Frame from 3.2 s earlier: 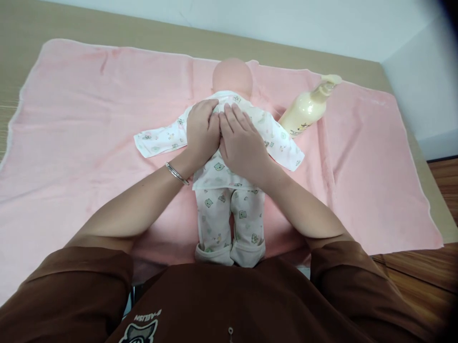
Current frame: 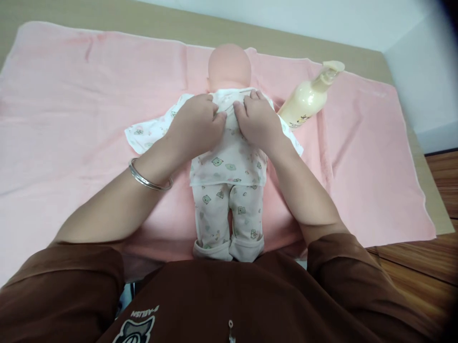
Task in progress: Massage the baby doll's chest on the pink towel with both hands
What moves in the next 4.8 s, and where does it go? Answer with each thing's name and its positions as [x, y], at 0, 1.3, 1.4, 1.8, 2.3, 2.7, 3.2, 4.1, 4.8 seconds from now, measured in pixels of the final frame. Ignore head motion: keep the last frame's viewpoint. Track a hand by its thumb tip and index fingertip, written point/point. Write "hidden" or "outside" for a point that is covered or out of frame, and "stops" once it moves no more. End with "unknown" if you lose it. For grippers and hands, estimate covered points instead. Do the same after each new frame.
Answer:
left hand: [230, 113]/[212, 125] [226, 102]/[222, 100] [228, 102]/[223, 99] [227, 102]/[220, 95] [224, 105]/[225, 100] [223, 104]/[218, 100] [220, 110]/[220, 99] [220, 103]/[215, 104] [229, 105]/[223, 115]
right hand: [236, 100]/[239, 112] [231, 112]/[236, 113] [232, 109]/[238, 114] [229, 104]/[241, 106] [225, 103]/[239, 108] [225, 103]/[238, 109] [230, 111]/[236, 105] [229, 114]/[236, 121] [226, 119]/[232, 105]

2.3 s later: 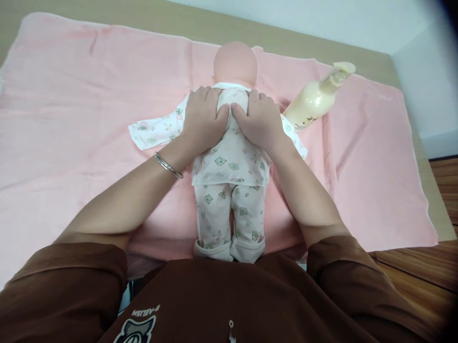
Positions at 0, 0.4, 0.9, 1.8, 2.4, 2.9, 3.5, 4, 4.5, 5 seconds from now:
left hand: [229, 104]/[230, 99] [227, 103]/[223, 98] [225, 109]/[225, 98] [225, 102]/[220, 103] [234, 104]/[228, 114] [235, 117]/[239, 113] [230, 101]/[224, 95] [225, 106]/[223, 95] stops
right hand: [231, 102]/[244, 108] [230, 102]/[243, 108] [235, 110]/[241, 104] [235, 113]/[240, 120] [230, 118]/[237, 104] [241, 98]/[247, 105] [234, 106]/[241, 112] [235, 105]/[246, 107] stops

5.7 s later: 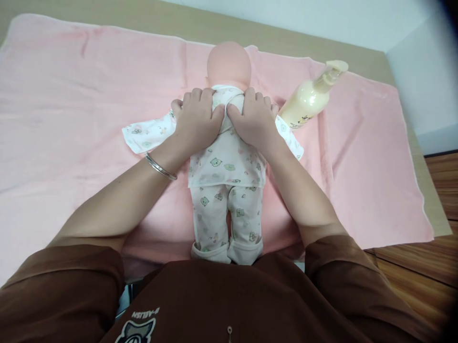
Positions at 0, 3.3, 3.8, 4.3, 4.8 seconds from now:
right hand: [229, 103]/[240, 107] [231, 112]/[236, 113] [228, 99]/[239, 107] stops

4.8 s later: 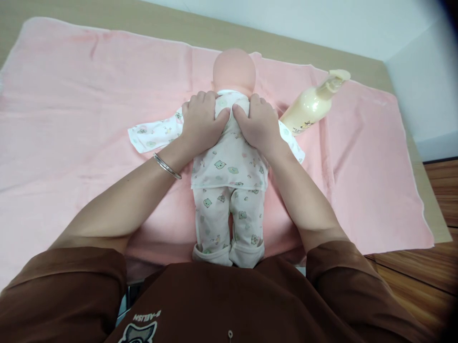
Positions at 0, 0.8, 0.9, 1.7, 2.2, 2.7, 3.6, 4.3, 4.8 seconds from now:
left hand: [226, 109]/[224, 103] [234, 110]/[230, 113] [233, 116]/[233, 114] [236, 114]/[228, 116] [242, 127]/[238, 111] [232, 109]/[220, 114] [226, 105]/[224, 106] [223, 104]/[224, 104] [225, 99]/[224, 104]
right hand: [234, 103]/[244, 111] [236, 112]/[236, 115] [238, 108]/[241, 112] [235, 113]/[242, 107] [245, 95]/[246, 110] [237, 114]/[237, 117] [235, 107]/[244, 108] [237, 120]/[243, 84] [238, 119]/[238, 89]

